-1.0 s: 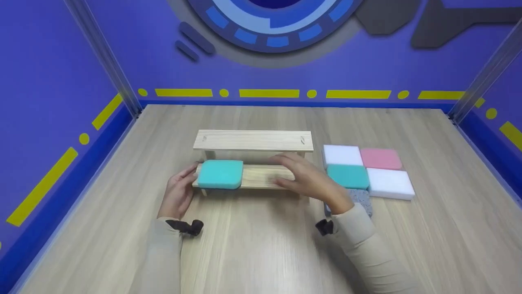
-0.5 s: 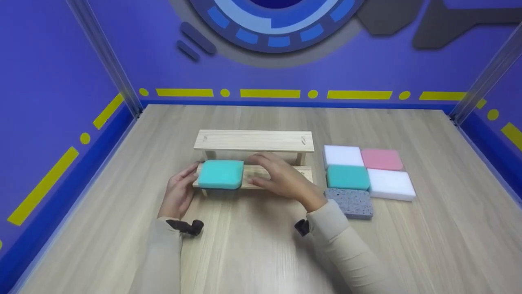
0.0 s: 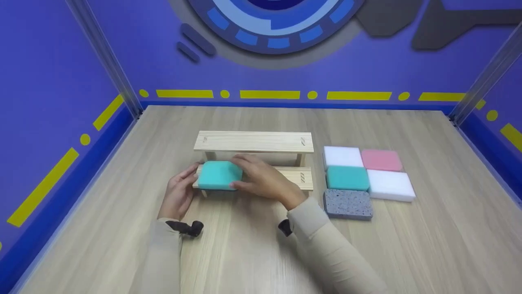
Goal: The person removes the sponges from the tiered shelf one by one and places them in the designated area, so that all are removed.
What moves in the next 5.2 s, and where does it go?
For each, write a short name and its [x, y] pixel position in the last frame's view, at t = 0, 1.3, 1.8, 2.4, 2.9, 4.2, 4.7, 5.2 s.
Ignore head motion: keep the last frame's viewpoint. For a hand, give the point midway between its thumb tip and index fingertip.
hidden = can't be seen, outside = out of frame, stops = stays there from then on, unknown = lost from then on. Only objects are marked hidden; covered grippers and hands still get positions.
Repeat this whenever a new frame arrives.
teal sponge: [220, 175] [226, 179] [234, 185] [244, 188] [255, 189] [302, 187] [320, 188] [338, 190]
right hand: [233, 175] [232, 183] [239, 188] [249, 191] [260, 192] [306, 191] [323, 193] [341, 193]

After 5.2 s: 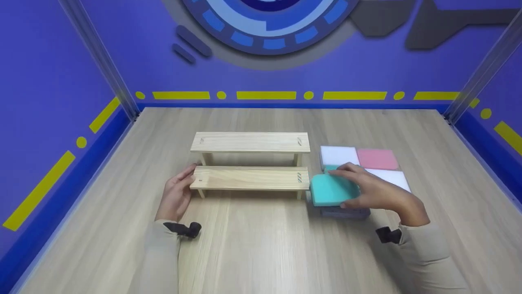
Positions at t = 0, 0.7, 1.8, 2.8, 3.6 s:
teal sponge: [335, 189] [360, 193] [396, 202] [395, 208] [393, 207]
right hand: [338, 192] [362, 198] [399, 208] [396, 214] [392, 212]

